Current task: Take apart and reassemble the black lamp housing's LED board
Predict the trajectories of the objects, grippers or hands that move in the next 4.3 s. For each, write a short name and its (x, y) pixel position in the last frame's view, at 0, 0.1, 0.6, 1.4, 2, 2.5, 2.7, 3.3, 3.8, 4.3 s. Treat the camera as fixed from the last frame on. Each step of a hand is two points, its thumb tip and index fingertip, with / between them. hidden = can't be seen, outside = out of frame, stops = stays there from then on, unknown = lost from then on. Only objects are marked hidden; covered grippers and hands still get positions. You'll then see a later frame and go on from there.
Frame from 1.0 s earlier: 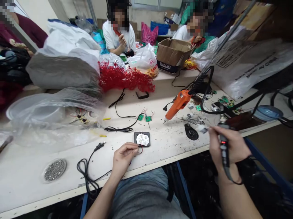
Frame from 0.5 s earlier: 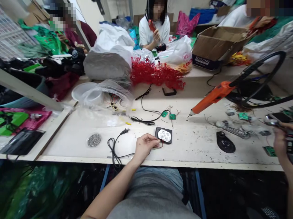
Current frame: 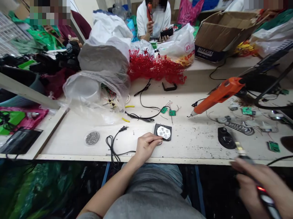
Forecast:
black soldering iron: (260, 189) (231, 184) (211, 177) (208, 173) (211, 173) (265, 184) (260, 180) (257, 179) (217, 177) (208, 170)
right hand: (224, 167)/(227, 157) (212, 167)/(213, 157) (194, 164)/(188, 154) (188, 160)/(181, 154) (191, 157)/(184, 151) (242, 155)/(241, 154) (240, 154)/(239, 153) (239, 153)/(239, 152) (199, 159)/(195, 156) (183, 151)/(179, 149)

